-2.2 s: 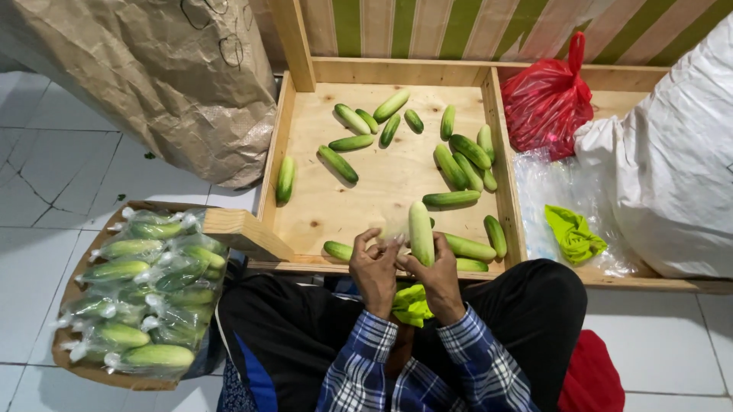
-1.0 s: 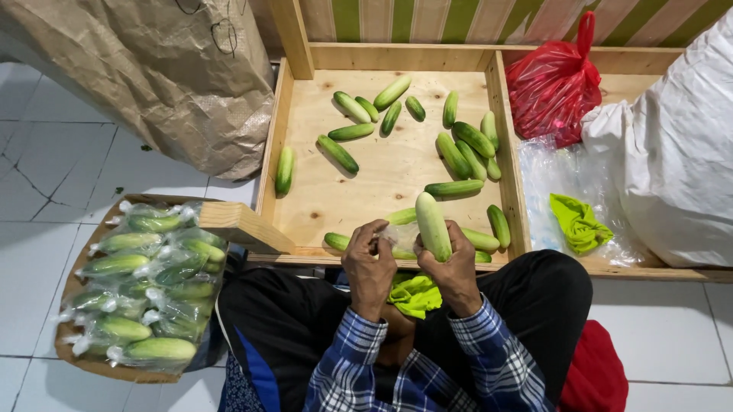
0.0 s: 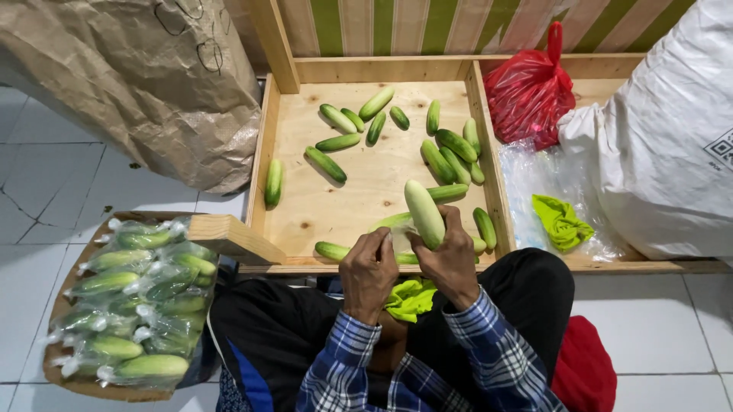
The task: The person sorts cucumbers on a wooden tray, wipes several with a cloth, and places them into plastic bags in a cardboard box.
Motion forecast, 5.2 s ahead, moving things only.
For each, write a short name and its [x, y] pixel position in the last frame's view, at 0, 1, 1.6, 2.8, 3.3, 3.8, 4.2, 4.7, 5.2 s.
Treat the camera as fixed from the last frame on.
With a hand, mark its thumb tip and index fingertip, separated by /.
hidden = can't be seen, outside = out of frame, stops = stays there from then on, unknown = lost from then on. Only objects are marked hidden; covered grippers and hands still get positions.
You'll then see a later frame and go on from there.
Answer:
pale green cucumber: [424, 214] [422, 227] [415, 226] [412, 230] [400, 233] stops
small clear plastic bag: [401, 239] [413, 226] [406, 226] [415, 222] [406, 219] stops
left hand: [386, 235]/[390, 228] [413, 216]/[417, 216] [399, 205]/[403, 205] [403, 212]/[398, 201] [389, 196]/[392, 197] [380, 194]/[391, 195] [393, 205]/[388, 203] stops
right hand: [407, 236]/[434, 211] [415, 241]/[415, 208] [419, 243]/[413, 211] [434, 217]/[438, 210] [437, 204]/[437, 191] [427, 206]/[431, 173] [425, 195]/[422, 190] [420, 196]/[419, 193] [413, 214]/[411, 200]

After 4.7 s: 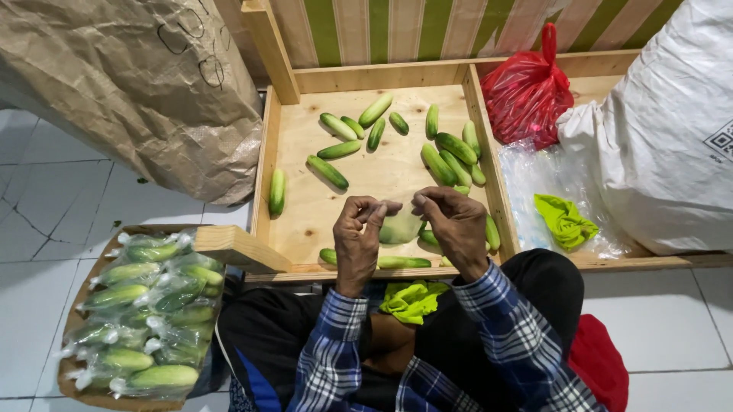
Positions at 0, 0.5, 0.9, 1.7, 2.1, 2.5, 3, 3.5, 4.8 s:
pale green cucumber: [396, 231] [399, 229] [403, 248] [399, 270] [387, 278] [403, 263] [415, 278] [407, 272] [403, 263]
small clear plastic bag: [400, 224] [398, 221] [403, 239] [402, 263] [391, 272] [405, 259] [413, 267] [407, 264] [404, 257]
left hand: [385, 204]/[384, 209] [388, 201]/[386, 205] [402, 210]/[398, 208] [417, 241]/[403, 213] [414, 271]/[420, 208] [408, 247]/[418, 238] [409, 234]/[417, 243] [408, 233]/[407, 252] [410, 233]/[416, 238]
right hand: [416, 197]/[415, 194] [409, 214]/[406, 200] [410, 213]/[412, 202] [417, 247]/[420, 237] [411, 269]/[398, 246] [417, 251]/[415, 238] [434, 213]/[422, 206] [410, 236]/[405, 224] [417, 226]/[417, 221]

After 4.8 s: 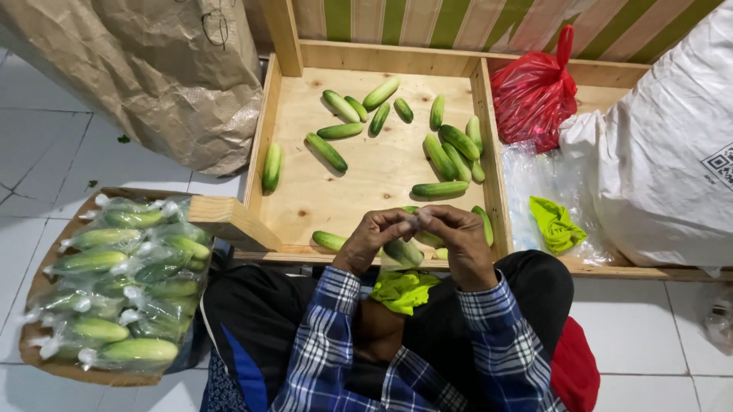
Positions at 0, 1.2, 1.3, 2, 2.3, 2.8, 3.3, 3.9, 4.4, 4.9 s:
pale green cucumber: [403, 252] [388, 251] [382, 250] [395, 234] [373, 230] [390, 244] [393, 250] [387, 258] hidden hidden
small clear plastic bag: [404, 246] [389, 257] [384, 256] [393, 239] [373, 237] [387, 240] [387, 244] [383, 250] [376, 252] [377, 251]
left hand: [414, 223]/[418, 227] [383, 258]/[400, 256] [377, 259]/[393, 255] [392, 244]/[389, 244] [374, 246]/[375, 238] [378, 232]/[378, 223] [379, 241]/[381, 234] [375, 248]/[377, 242] [370, 251]/[370, 246] [373, 251]/[369, 244]
right hand: [421, 215]/[420, 210] [401, 284]/[401, 280] [398, 287]/[399, 282] [398, 257]/[398, 252] [387, 265]/[387, 259] [391, 237]/[384, 227] [384, 235]/[389, 221] [378, 241]/[378, 234] [377, 251]/[374, 239] [375, 252]/[375, 241]

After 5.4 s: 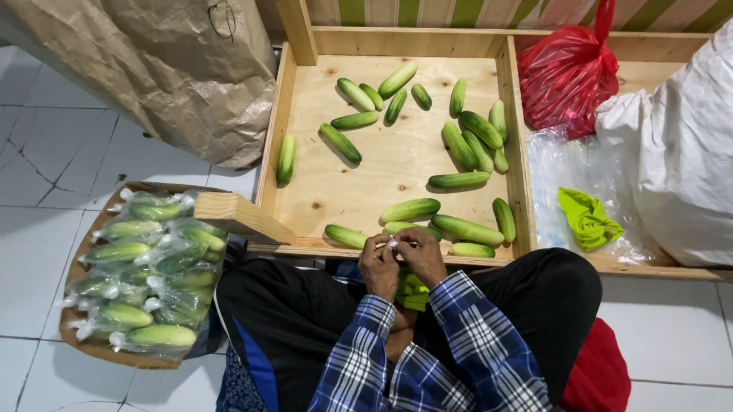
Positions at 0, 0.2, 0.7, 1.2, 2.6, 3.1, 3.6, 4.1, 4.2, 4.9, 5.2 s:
pale green cucumber: hidden hidden hidden hidden hidden [403, 230] hidden hidden hidden [397, 244] [397, 243]
small clear plastic bag: [393, 245] [392, 246] [394, 242] [396, 239] [399, 235] [404, 227] [401, 227] [400, 233] stops
left hand: [387, 248]/[387, 241] [387, 248]/[388, 240] [389, 240]/[392, 234] [393, 238]/[393, 230] [394, 229]/[395, 225] [403, 232]/[404, 224] [401, 232]/[402, 233] [396, 231]/[394, 234] [395, 231]/[394, 233] [384, 227]/[385, 229] [390, 227]/[387, 227]
right hand: [397, 244]/[395, 239] [396, 244]/[393, 241] [396, 243]/[395, 235] [399, 238]/[399, 232] [397, 239]/[397, 233] [407, 227]/[403, 226] [399, 226]/[398, 227] [403, 224]/[401, 227] [402, 224]/[400, 227] [399, 232]/[390, 221] [397, 232]/[391, 220]

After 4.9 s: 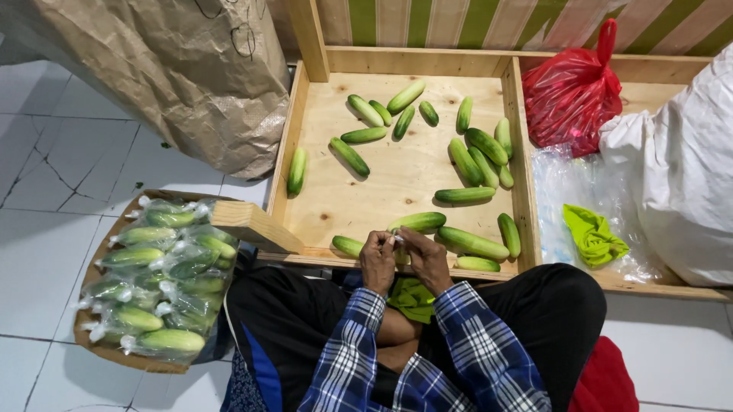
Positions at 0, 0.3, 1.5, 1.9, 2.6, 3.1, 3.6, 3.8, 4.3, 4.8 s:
pale green cucumber: [402, 254] [403, 253] [401, 247] [304, 269] [187, 252] [196, 226] [185, 230] stops
small clear plastic bag: [400, 247] [401, 248] [396, 243] [300, 268] [186, 253] [195, 226] [185, 230] stops
left hand: [390, 237]/[391, 240] [396, 237]/[392, 237] [381, 238]/[382, 238] [269, 273]/[274, 268] [148, 262]/[151, 262] [159, 237]/[164, 240] [161, 234]/[158, 237] [186, 237]/[171, 238] [152, 252]/[150, 247] [154, 254]/[154, 247]
right hand: [404, 243]/[395, 231] [403, 243]/[397, 231] [402, 249]/[403, 225] [320, 278]/[319, 241] [212, 266]/[213, 236] [212, 258]/[210, 235] [207, 261]/[209, 237] [208, 262]/[208, 238] [215, 269]/[207, 243] [215, 290]/[222, 285]

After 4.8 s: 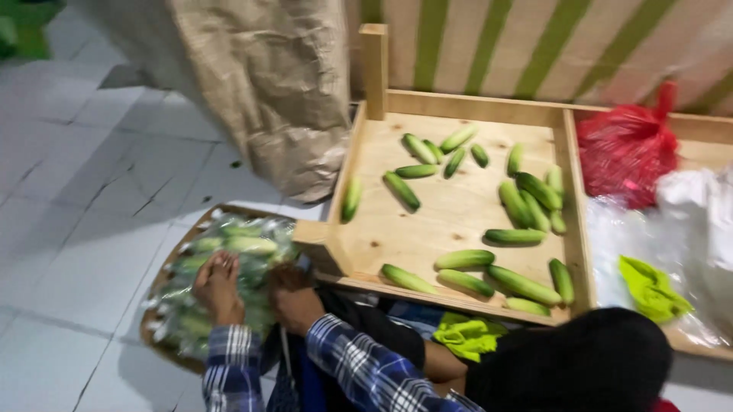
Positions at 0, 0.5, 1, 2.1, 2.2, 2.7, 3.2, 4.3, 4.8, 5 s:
dark-tipped green cucumber: [465, 283] [465, 283] [465, 283] [470, 283] [469, 282] [467, 258] [446, 250] [453, 258] [468, 299] [456, 269]
lime green cloth: [467, 335] [467, 335] [467, 335] [467, 335] [467, 335] [467, 335] [470, 332] [466, 308] [495, 263] [475, 323]
left hand: [219, 260]/[220, 253] [310, 279]/[313, 274] [422, 281]/[426, 275] [462, 287]/[468, 272] [464, 288]/[469, 271] [467, 268]/[459, 253] [443, 248]/[444, 236] [439, 265]/[441, 247] [454, 274]/[468, 262] [445, 267]/[456, 268]
right hand: [270, 300]/[277, 297] [305, 330]/[298, 295] [422, 307]/[408, 290] [478, 280]/[482, 286] [479, 279]/[483, 283] [470, 308]/[478, 306] [454, 330]/[455, 327] [478, 334]/[488, 312] [501, 285]/[507, 256] [487, 347]/[472, 325]

